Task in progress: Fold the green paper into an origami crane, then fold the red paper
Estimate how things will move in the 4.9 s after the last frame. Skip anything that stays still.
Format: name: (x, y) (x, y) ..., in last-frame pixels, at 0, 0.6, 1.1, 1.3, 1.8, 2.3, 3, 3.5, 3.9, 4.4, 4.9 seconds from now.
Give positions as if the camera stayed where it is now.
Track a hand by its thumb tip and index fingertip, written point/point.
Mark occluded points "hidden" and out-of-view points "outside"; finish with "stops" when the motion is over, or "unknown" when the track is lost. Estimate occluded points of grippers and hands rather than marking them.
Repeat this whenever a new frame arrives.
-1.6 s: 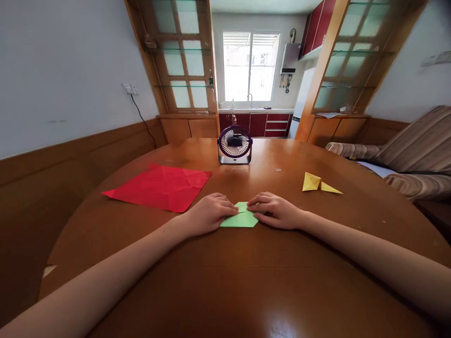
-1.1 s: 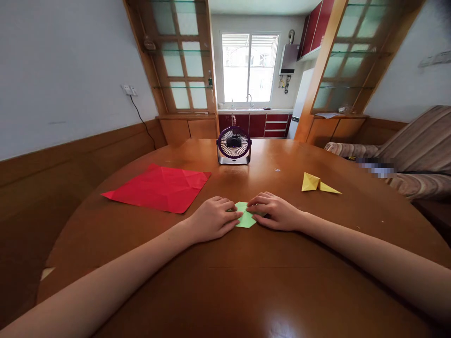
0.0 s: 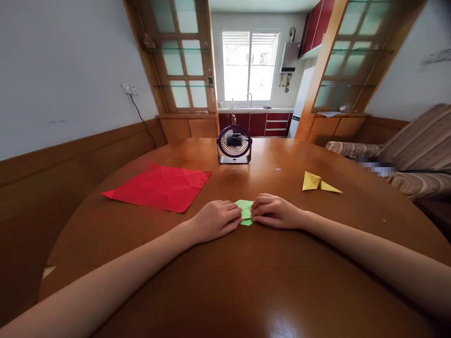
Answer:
right hand: (256, 221)/(252, 222) (252, 214)/(256, 215) (252, 215)/(258, 215) (255, 221)/(256, 218) (254, 217)/(257, 219) (251, 212)/(257, 216) (250, 211)/(256, 214) (250, 211)/(257, 214) (250, 211)/(256, 214) (252, 210)/(255, 212) (259, 223)/(247, 223)

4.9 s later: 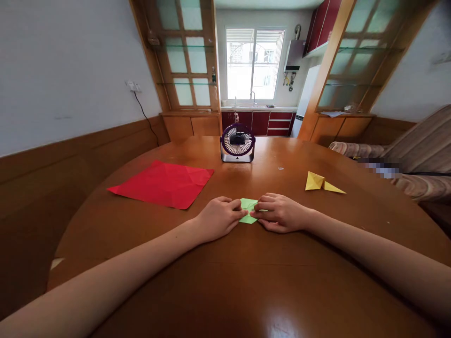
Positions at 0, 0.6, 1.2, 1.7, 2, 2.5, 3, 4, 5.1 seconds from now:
left hand: (239, 219)/(247, 215) (242, 223)/(250, 215) (238, 219)/(232, 229) (235, 218)/(231, 225) (237, 214)/(238, 208) (234, 219)/(242, 209) (237, 220)/(246, 216) (231, 197)/(229, 201) (238, 216)/(237, 214)
right hand: (261, 221)/(250, 221) (266, 217)/(273, 223) (266, 216)/(273, 221) (266, 215)/(275, 221) (265, 215)/(274, 221) (266, 216)/(273, 221) (264, 220)/(260, 210) (259, 199)/(258, 200) (256, 216)/(252, 215)

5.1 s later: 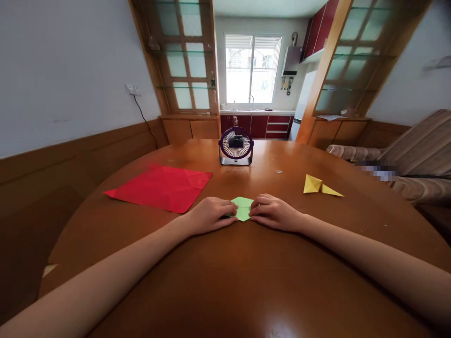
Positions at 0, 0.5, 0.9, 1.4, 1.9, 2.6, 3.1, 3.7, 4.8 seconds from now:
left hand: (236, 220)/(236, 218) (235, 212)/(234, 216) (239, 213)/(234, 215) (236, 216)/(233, 218) (238, 226)/(237, 227) (242, 219)/(235, 224) (241, 218)/(233, 224) (240, 219)/(231, 222) (229, 227)/(224, 220)
right hand: (254, 219)/(250, 219) (252, 213)/(252, 215) (251, 211)/(252, 214) (251, 217)/(252, 217) (254, 226)/(259, 226) (249, 216)/(256, 220) stops

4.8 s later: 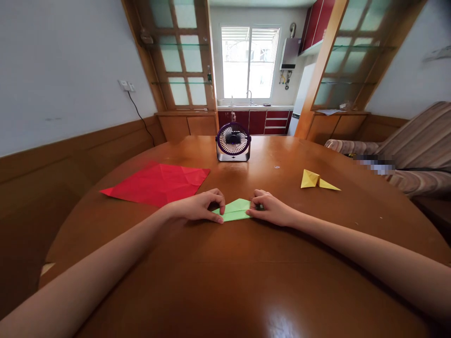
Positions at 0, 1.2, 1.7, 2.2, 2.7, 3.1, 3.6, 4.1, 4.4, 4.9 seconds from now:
left hand: (226, 223)/(222, 216) (229, 224)/(245, 224) (229, 223)/(244, 224) (229, 223)/(243, 224) (237, 229)/(249, 219) (237, 224)/(246, 221) (230, 219)/(217, 227) (225, 220)/(206, 224) (232, 217)/(223, 222) (231, 212)/(236, 214)
right hand: (246, 212)/(254, 216) (248, 212)/(252, 210) (257, 225)/(245, 224) (260, 221)/(262, 227) (262, 217)/(273, 225) (260, 222)/(256, 225) (260, 216)/(269, 223) (261, 217)/(269, 223) (260, 214)/(260, 218) (257, 207)/(253, 209)

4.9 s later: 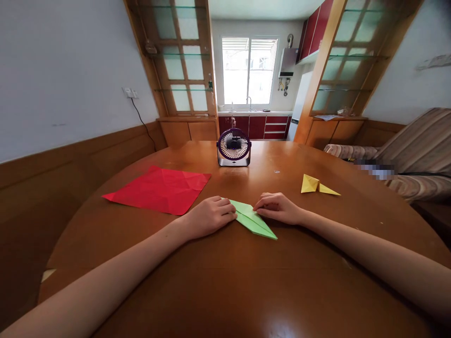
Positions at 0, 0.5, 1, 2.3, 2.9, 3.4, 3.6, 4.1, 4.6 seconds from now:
left hand: (233, 218)/(237, 219) (243, 229)/(238, 220) (242, 223)/(237, 217) (234, 214)/(239, 214) (235, 217)/(243, 216) (240, 224)/(239, 223) (240, 223)/(238, 223) (240, 215)/(236, 220) (238, 214)/(230, 219)
right hand: (258, 213)/(254, 215) (257, 223)/(247, 217) (256, 221)/(244, 215) (256, 221)/(242, 214) (256, 220)/(246, 213) (256, 223)/(250, 220) (256, 220)/(253, 221) (252, 214)/(254, 216) (251, 212)/(257, 216)

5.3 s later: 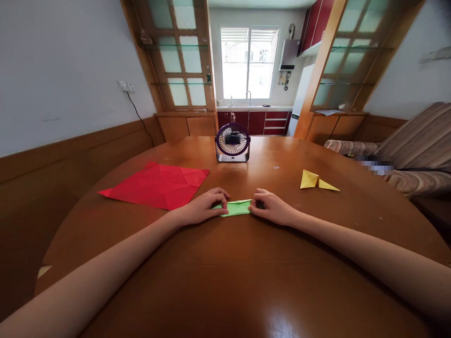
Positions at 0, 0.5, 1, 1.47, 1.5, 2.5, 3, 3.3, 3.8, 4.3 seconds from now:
left hand: (229, 211)/(226, 213) (231, 211)/(226, 211) (226, 215)/(224, 212) (237, 215)/(226, 214) (237, 215)/(226, 215) (231, 214)/(246, 217) (233, 216)/(246, 214) (230, 217)/(246, 215) (230, 220)/(248, 216) (226, 217)/(240, 217)
right hand: (250, 208)/(257, 211) (249, 207)/(256, 211) (250, 207)/(257, 210) (249, 207)/(256, 210) (249, 207)/(256, 211) (249, 208)/(255, 210) (250, 208)/(255, 211) (250, 208)/(256, 211) (255, 214)/(246, 212) (258, 218)/(246, 219)

